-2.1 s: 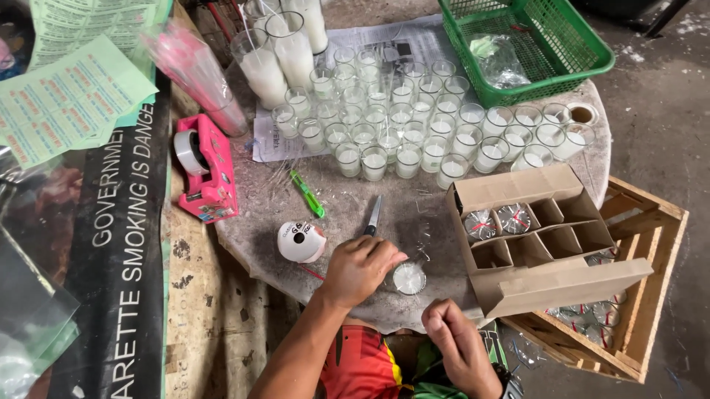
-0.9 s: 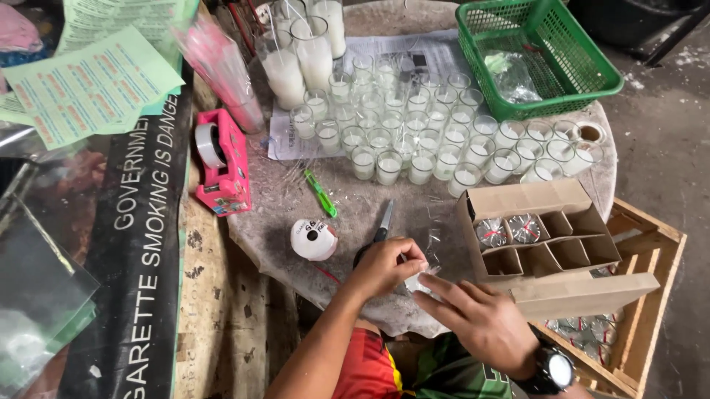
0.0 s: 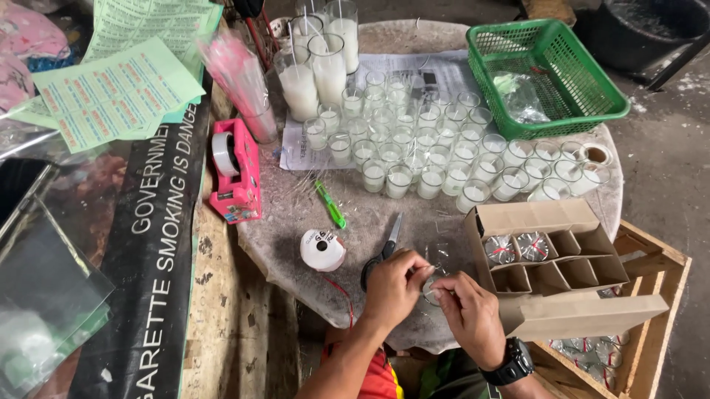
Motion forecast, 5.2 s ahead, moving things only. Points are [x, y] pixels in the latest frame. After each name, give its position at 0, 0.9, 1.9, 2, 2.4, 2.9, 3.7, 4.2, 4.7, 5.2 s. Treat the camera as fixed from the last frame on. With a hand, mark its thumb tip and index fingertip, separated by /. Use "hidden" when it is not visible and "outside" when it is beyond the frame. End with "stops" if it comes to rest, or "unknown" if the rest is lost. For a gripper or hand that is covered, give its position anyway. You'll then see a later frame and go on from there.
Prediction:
black-handled scissors: [389, 248] [389, 248] [389, 248] [389, 248] [389, 248] [389, 248] [414, 299] [414, 336] [430, 338] [449, 326]
thin clear plastic strip: hidden hidden hidden hidden hidden hidden hidden [474, 304] [473, 262] [473, 262]
left hand: [435, 268]/[423, 274] [439, 279]/[435, 279] [421, 285]/[409, 287] [418, 277]/[403, 281] [423, 256]/[412, 260] [387, 279]/[380, 243] [401, 330]/[409, 309] [388, 332]/[408, 343] [415, 368]/[418, 353] [407, 328]/[431, 346]
right hand: [440, 291]/[436, 289] [446, 291]/[445, 289] [449, 310]/[453, 312] [458, 317]/[454, 326] [447, 332]/[448, 335] [460, 310]/[460, 318] [422, 298]/[420, 282] [467, 275]/[442, 282] [478, 270]/[463, 282] [484, 268]/[478, 295]

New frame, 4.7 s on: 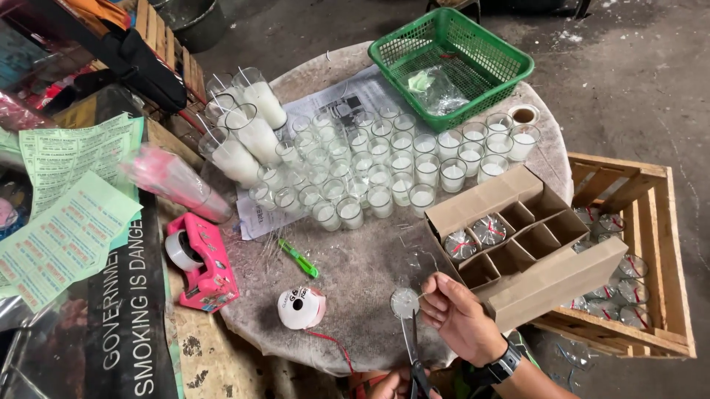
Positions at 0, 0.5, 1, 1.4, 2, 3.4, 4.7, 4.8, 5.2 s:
black-handled scissors: [416, 364] [420, 351] [418, 347] [384, 339] [350, 294] stops
thin clear plastic strip: [433, 272] [433, 272] [431, 274] [432, 294] hidden hidden hidden hidden hidden
left hand: [426, 393]/[428, 374] [404, 355]/[433, 364] [424, 391]/[428, 364] [406, 375]/[392, 348] [354, 319]/[343, 314] [365, 294]/[364, 282] [400, 310]/[392, 315] [404, 313]/[404, 303] [401, 319]/[399, 320]
right hand: [440, 278]/[431, 295] [445, 274]/[448, 303] [448, 279]/[453, 308] [436, 323]/[429, 326] [407, 324]/[403, 283] [382, 284]/[370, 276] [422, 304]/[423, 303] [412, 311]/[418, 307] [413, 302]/[385, 274]

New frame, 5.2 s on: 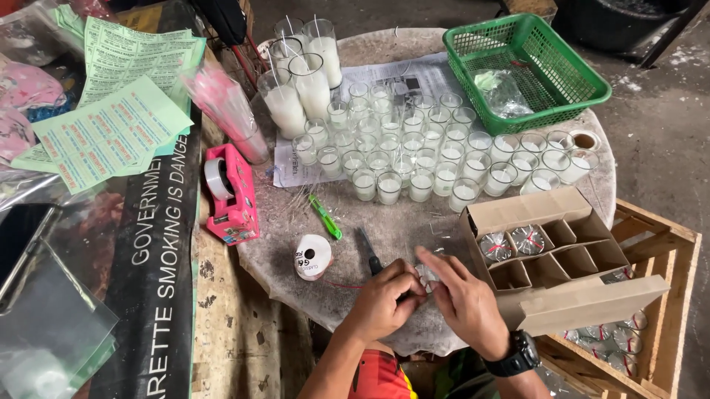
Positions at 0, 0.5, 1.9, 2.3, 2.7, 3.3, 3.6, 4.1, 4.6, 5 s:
black-handled scissors: [374, 262] [374, 262] [374, 262] [374, 262] [374, 262] [374, 262] [374, 262] [374, 262] [376, 264] [362, 273]
small glass candle in clear wrap: [427, 275] [427, 278] [423, 279] [419, 277] [418, 280] [414, 282] [412, 280] [414, 277] stops
left hand: [420, 297]/[420, 296] [417, 278]/[414, 281] [419, 277]/[412, 279] [406, 297]/[393, 306] [410, 315]/[402, 319] [415, 313]/[400, 326] [427, 327]/[410, 336] [409, 325]/[397, 331] [374, 300]/[380, 258] [378, 301]/[371, 270]
right hand: [438, 283]/[420, 249] [434, 277]/[439, 275] [433, 276]/[433, 279] [434, 277]/[431, 275] [441, 273]/[433, 261] [416, 275]/[423, 282] [416, 271]/[421, 277] [412, 286]/[428, 258] [412, 295]/[428, 266] [419, 291]/[435, 289]

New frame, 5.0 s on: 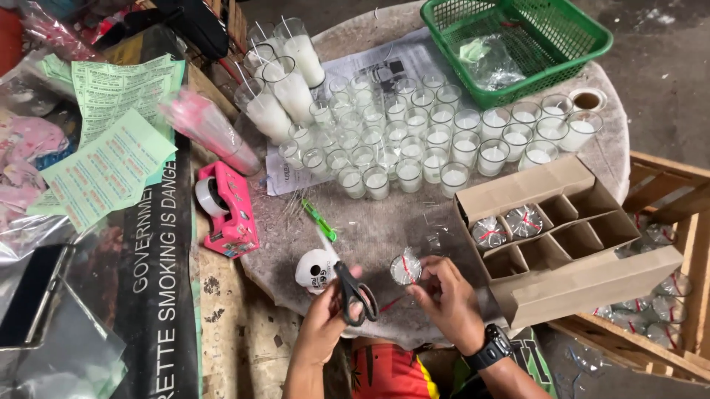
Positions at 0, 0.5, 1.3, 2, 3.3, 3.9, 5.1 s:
black-handled scissors: [344, 277] [397, 338] [383, 313] [365, 294] [351, 267] [356, 262] [366, 260]
small glass candle in clear wrap: [406, 269] [404, 272] [403, 273] [402, 279] [402, 274] [571, 192] [559, 210]
left hand: [362, 304]/[358, 271] [392, 374]/[411, 350] [399, 356]/[397, 305] [354, 324]/[357, 277] [353, 300]/[342, 259] [374, 289]/[356, 264] [385, 285]/[365, 262]
right hand: [410, 288]/[426, 283] [428, 283]/[433, 290] [429, 272]/[417, 263] [415, 269]/[398, 264] [401, 282]/[415, 235] [548, 212]/[586, 161] [552, 223]/[550, 200]

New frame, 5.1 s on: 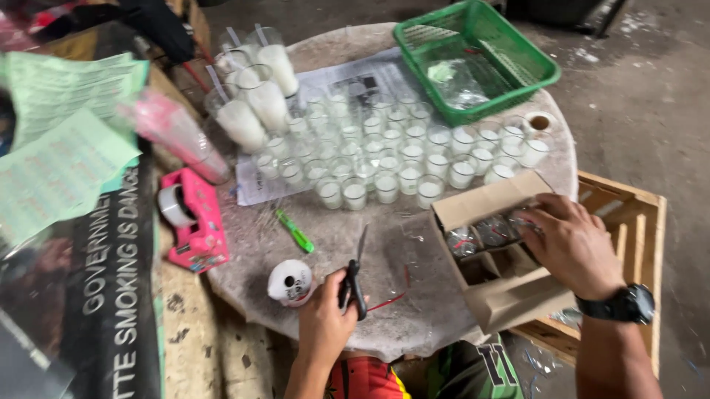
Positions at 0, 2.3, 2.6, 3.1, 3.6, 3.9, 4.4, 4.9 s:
black-handled scissors: [354, 272] [333, 281] stops
left hand: [367, 297]/[347, 274] [389, 303]/[388, 283] [356, 274]/[355, 272] [238, 198]/[244, 197] [239, 170]/[238, 172] [227, 174]/[229, 178] [204, 163]/[183, 156] [276, 186]/[286, 193]
right hand: [522, 233]/[519, 212] [406, 299]/[415, 259] [388, 296]/[404, 253] [385, 296]/[393, 264] [386, 297]/[393, 260] [385, 299]/[393, 265] stops

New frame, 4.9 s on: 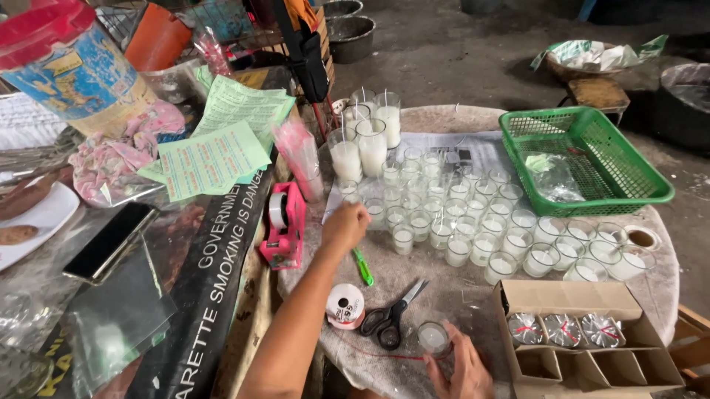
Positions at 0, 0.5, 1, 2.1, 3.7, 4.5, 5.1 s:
left hand: [361, 215]/[367, 223] [363, 214]/[364, 219] [380, 350]/[376, 355] [361, 301]/[378, 300] [368, 336]/[388, 344] [425, 343]/[428, 321] [426, 351]/[426, 324]
right hand: [429, 353]/[444, 323] [445, 366]/[466, 331] outside [454, 342]/[459, 302] unknown

